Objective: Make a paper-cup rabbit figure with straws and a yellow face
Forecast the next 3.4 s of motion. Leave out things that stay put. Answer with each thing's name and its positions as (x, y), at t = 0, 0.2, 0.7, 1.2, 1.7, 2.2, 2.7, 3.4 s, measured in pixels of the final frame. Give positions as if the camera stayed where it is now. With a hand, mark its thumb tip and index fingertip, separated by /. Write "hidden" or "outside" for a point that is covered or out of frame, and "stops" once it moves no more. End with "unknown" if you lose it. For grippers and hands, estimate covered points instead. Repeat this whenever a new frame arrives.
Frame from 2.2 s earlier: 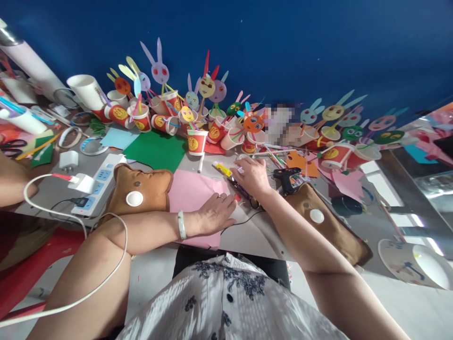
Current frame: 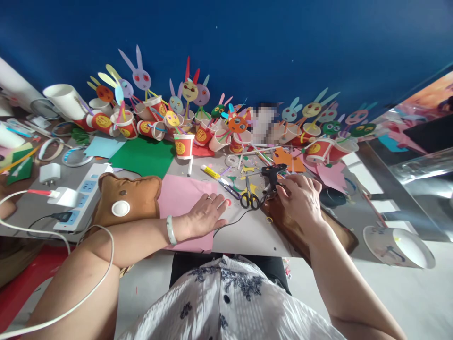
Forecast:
right hand: (278, 185)/(275, 181) (278, 175)/(276, 174) (262, 185)/(263, 188) (263, 186)/(264, 190) (258, 178)/(256, 179) (259, 142)/(266, 148) (254, 146)/(257, 140) (257, 159)/(260, 161)

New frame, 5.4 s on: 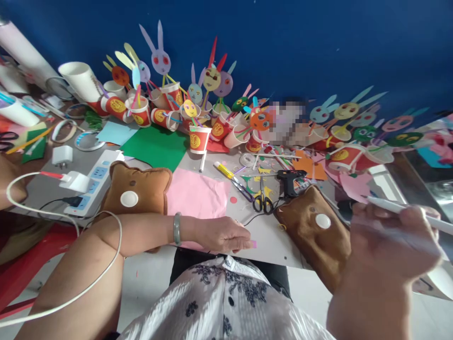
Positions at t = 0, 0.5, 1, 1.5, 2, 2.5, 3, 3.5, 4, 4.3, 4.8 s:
white marker pen: (407, 213) (324, 151) (313, 143) (305, 137) (302, 170) (253, 206) (255, 205) (255, 200) (264, 193) (258, 197) (258, 194)
pink marker cap: (253, 245) (219, 198) (200, 171) stops
small red paper circle: (234, 199) (234, 199) (234, 199) (234, 199) (234, 199) (240, 199) (243, 196) stops
left hand: (254, 244)/(235, 246) (218, 189)/(218, 191) (227, 208)/(232, 203) (226, 209)/(229, 206) (222, 207)/(230, 206) (224, 211)/(234, 204) (229, 214)/(239, 204) (233, 214)/(239, 199) (235, 215)/(239, 198) (235, 216)/(239, 198) (235, 215)/(236, 200)
right hand: (377, 208)/(390, 222) (310, 159)/(308, 151) unknown

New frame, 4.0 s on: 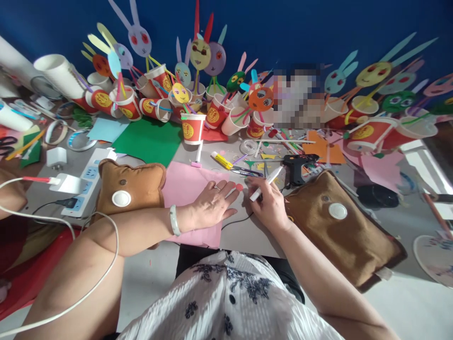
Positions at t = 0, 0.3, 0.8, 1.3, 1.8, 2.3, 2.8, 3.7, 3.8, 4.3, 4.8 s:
white marker pen: (266, 183) (259, 188) (260, 185) (270, 182) (287, 180) (267, 184) (260, 187) (265, 180) (265, 181) (261, 181) (259, 182)
small red paper circle: (239, 187) (239, 187) (237, 188) (250, 184) (264, 178) (242, 190) (236, 197) (241, 185) stops
left hand: (235, 209)/(239, 190) (234, 210)/(239, 190) (234, 209)/(235, 192) (233, 205)/(234, 194) (231, 206)/(233, 197) (232, 207)/(236, 194) (234, 197)/(233, 194) (233, 203)/(236, 189) (234, 204)/(238, 188) stops
right hand: (252, 193)/(248, 185) (244, 195)/(242, 190) (242, 190)/(241, 188) (247, 185)/(253, 185) (267, 177)/(280, 176) (246, 188)/(254, 186) (240, 196)/(247, 193) (244, 184)/(251, 184) (243, 184)/(250, 183) (243, 185)/(246, 177) (244, 185)/(242, 183)

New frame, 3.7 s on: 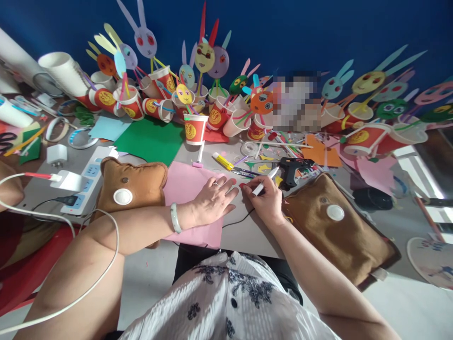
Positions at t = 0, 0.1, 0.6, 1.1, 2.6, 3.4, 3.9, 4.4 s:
white marker pen: (265, 181) (265, 182) (262, 183) (259, 183) (266, 181) (261, 183) (264, 185) (255, 193)
right hand: (245, 185)/(251, 185) (244, 185)/(251, 184) (243, 186)/(247, 178) (244, 186)/(242, 183) (248, 186)/(244, 186) (243, 188)/(242, 180) (244, 191)/(243, 188) (244, 198)/(239, 191)

